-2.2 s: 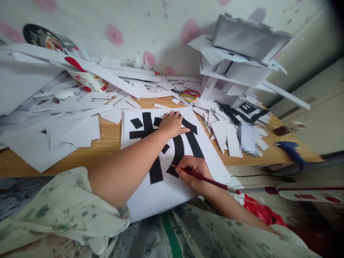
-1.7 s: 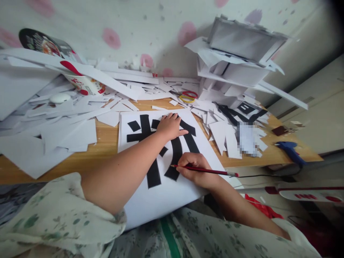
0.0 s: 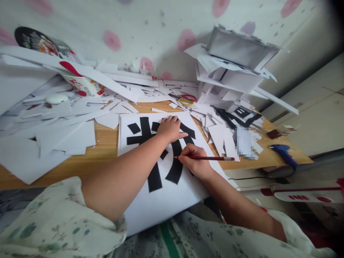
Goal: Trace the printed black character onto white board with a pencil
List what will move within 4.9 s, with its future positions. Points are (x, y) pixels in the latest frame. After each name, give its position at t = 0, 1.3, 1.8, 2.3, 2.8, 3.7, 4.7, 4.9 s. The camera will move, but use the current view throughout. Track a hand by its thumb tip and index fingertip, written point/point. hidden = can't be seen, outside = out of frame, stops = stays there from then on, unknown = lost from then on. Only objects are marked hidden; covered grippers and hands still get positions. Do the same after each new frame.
red pencil: (204, 158) (203, 159) (202, 158) (199, 157) (201, 149) (200, 144) (199, 142) (196, 143)
left hand: (187, 133)/(180, 123) (175, 125)/(180, 122) (173, 124)/(179, 120) (172, 124)/(177, 118) (178, 124)/(178, 116) (167, 159)/(166, 135) stops
right hand: (180, 156)/(184, 159) (179, 155)/(184, 159) (178, 154)/(183, 157) (178, 152)/(181, 155) (180, 147)/(185, 149) (179, 145)/(184, 146) (178, 145)/(183, 148) (176, 141)/(180, 145)

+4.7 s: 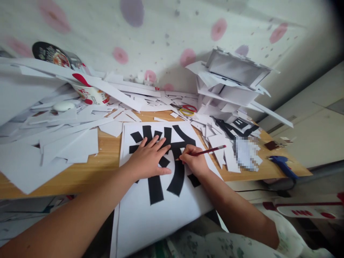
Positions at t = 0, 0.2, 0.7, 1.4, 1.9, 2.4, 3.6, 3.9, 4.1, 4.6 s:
red pencil: (201, 153) (198, 153) (196, 153) (200, 152) (194, 155) (196, 157) (193, 158) (193, 149) (188, 140) (182, 141)
right hand: (180, 155)/(185, 158) (178, 151)/(182, 155) (177, 150)/(180, 154) (178, 151)/(183, 155) (174, 151)/(177, 154) (174, 152)/(177, 154) (173, 155)/(177, 158) (172, 150)/(176, 152) (168, 147)/(173, 148) (163, 147)/(168, 149)

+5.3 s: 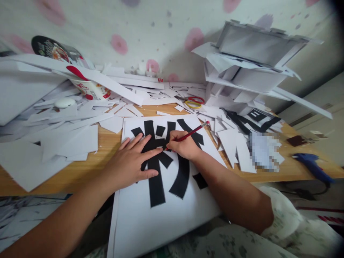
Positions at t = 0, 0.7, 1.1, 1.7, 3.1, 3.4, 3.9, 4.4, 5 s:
red pencil: (187, 135) (191, 132) (192, 136) (188, 140) (187, 140) (185, 142) (185, 145) (187, 145) (189, 143)
right hand: (168, 145)/(174, 146) (175, 145)/(181, 145) (169, 142)/(174, 143) (166, 145)/(172, 146) (166, 144)/(172, 145) (162, 147)/(167, 147) (163, 152)/(168, 153) (164, 152)/(169, 153) (166, 149)/(173, 150)

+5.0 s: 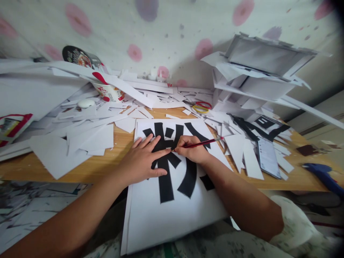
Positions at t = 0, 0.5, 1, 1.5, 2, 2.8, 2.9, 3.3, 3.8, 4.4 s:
red pencil: (197, 145) (200, 141) (199, 139) (199, 138) (195, 145) (198, 139) (199, 139) (201, 137) (194, 145) (195, 144)
right hand: (176, 150)/(182, 151) (179, 151)/(186, 152) (183, 152)/(191, 153) (185, 151)/(192, 152) (178, 161)/(187, 160) (183, 154)/(191, 153) (183, 152)/(193, 152) (181, 150)/(190, 151) (173, 154)/(180, 156) (177, 160)/(187, 158)

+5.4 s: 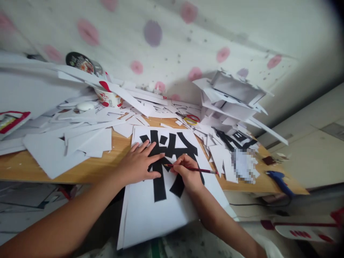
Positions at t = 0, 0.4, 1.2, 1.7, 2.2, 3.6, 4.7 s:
red pencil: (192, 169) (189, 170) (193, 182) (194, 192) (200, 204) (197, 224) (207, 215)
right hand: (175, 165)/(177, 166) (172, 167)/(172, 170) (174, 176)/(175, 180) (175, 183)/(176, 189) (178, 194)/(179, 201) (172, 212)/(172, 219) (184, 207)/(184, 213)

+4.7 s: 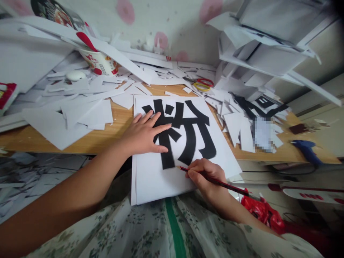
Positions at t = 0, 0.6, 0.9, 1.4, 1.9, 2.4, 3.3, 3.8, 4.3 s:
red pencil: (216, 182) (209, 187) (209, 189) (218, 184) (221, 174) (199, 164) (202, 169) (199, 148) (192, 145)
right hand: (191, 174)/(190, 180) (182, 178)/(183, 186) (182, 178)/(183, 185) (190, 172)/(189, 181) (192, 168)/(195, 175) (176, 158)/(178, 164) (176, 168)/(178, 176) (176, 153)/(181, 157) (173, 150)/(178, 154)

